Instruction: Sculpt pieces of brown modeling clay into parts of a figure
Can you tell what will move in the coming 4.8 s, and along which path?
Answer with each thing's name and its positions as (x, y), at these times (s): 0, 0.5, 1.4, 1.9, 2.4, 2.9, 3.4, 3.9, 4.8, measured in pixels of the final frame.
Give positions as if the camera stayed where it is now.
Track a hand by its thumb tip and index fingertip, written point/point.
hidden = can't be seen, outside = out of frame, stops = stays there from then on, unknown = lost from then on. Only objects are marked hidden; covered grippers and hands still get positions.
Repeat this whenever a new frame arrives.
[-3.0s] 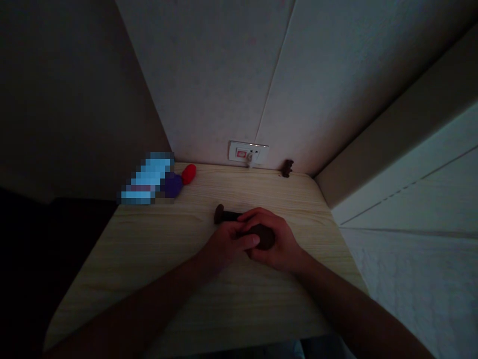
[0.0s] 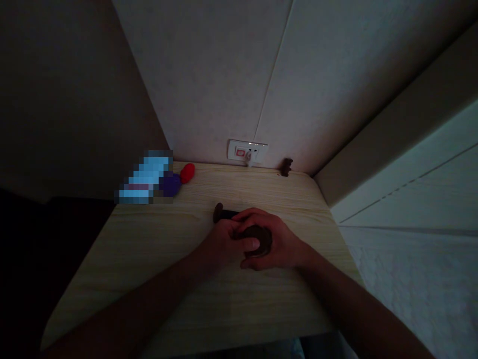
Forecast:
brown clay disc: (255, 240) (252, 241) (255, 240) (255, 236) (256, 235) (256, 239) (257, 243) (256, 242) (249, 228)
left hand: (261, 242)/(257, 243) (261, 247)/(258, 243) (258, 247)/(255, 245) (259, 241)/(254, 243) (261, 244)/(257, 243) (261, 247)/(257, 244) (262, 248)/(255, 249) (261, 242)/(258, 244) (261, 239)/(259, 224)
right hand: (242, 268)/(239, 236) (240, 269)/(237, 237) (241, 264)/(239, 240) (239, 259)/(239, 233) (242, 260)/(243, 234) (243, 260)/(243, 237) (242, 267)/(243, 241) (241, 270)/(239, 237) (249, 253)/(244, 208)

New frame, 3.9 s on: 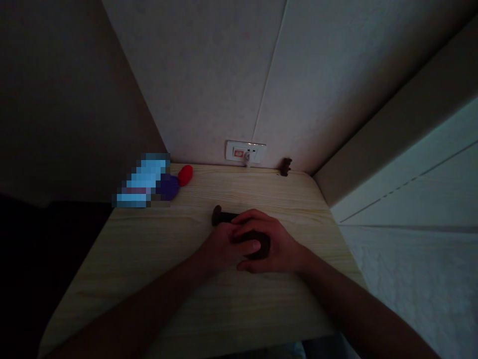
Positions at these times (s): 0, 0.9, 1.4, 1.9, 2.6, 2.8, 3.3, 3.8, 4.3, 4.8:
brown clay disc: (255, 244) (248, 231) (253, 237) (253, 231) (251, 229) (250, 223) (251, 223) (257, 225) (258, 212) (258, 210)
left hand: (261, 244)/(258, 246) (261, 241)/(258, 226) (258, 242)/(260, 232) (246, 233)/(245, 219) (248, 228)/(246, 219) (248, 226)/(245, 213) (246, 229)/(247, 220) (247, 237)/(254, 229) (196, 186)/(196, 181) (162, 179)/(159, 171)
right hand: (240, 274)/(237, 240) (247, 257)/(242, 211) (253, 250)/(247, 238) (249, 252)/(250, 220) (247, 251)/(247, 213) (250, 244)/(250, 208) (250, 233)/(255, 232) (262, 230)/(249, 215) (258, 213)/(259, 199) (257, 213)/(258, 202)

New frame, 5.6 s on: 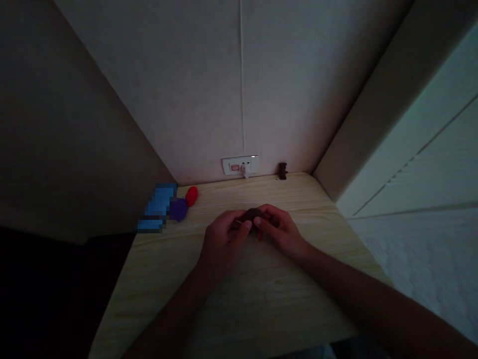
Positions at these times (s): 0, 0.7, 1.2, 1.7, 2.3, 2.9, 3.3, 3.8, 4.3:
brown clay disc: (252, 218) (254, 224) (243, 248) (243, 252) (243, 252) (243, 251) (243, 252) (244, 252) (239, 250)
left hand: (249, 221)/(248, 213) (251, 230)/(252, 223) (222, 215)/(259, 214) (215, 218)/(260, 212) (216, 215)/(263, 211) (215, 215)/(260, 210) (217, 216)/(261, 212) (220, 217)/(261, 212) (214, 216)/(252, 208)
right hand: (253, 221)/(253, 221) (252, 225)/(260, 231) (243, 252)/(250, 253) (239, 254)/(244, 252) (238, 254)/(244, 256) (238, 252)/(246, 257) (239, 255)/(243, 257) (239, 254)/(242, 256) (239, 251)/(242, 254)

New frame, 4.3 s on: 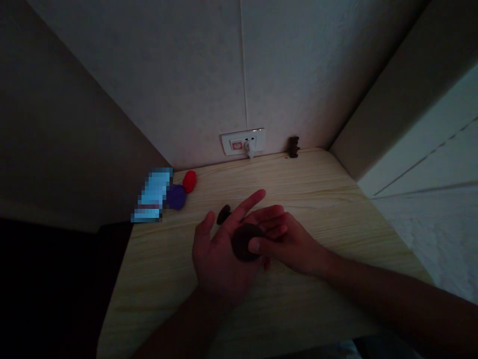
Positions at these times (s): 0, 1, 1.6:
left hand: (214, 204)/(262, 192) (226, 205)/(264, 205) (222, 209)/(265, 208)
right hand: (248, 244)/(250, 244) (242, 238)/(257, 240) (241, 238)/(247, 249)

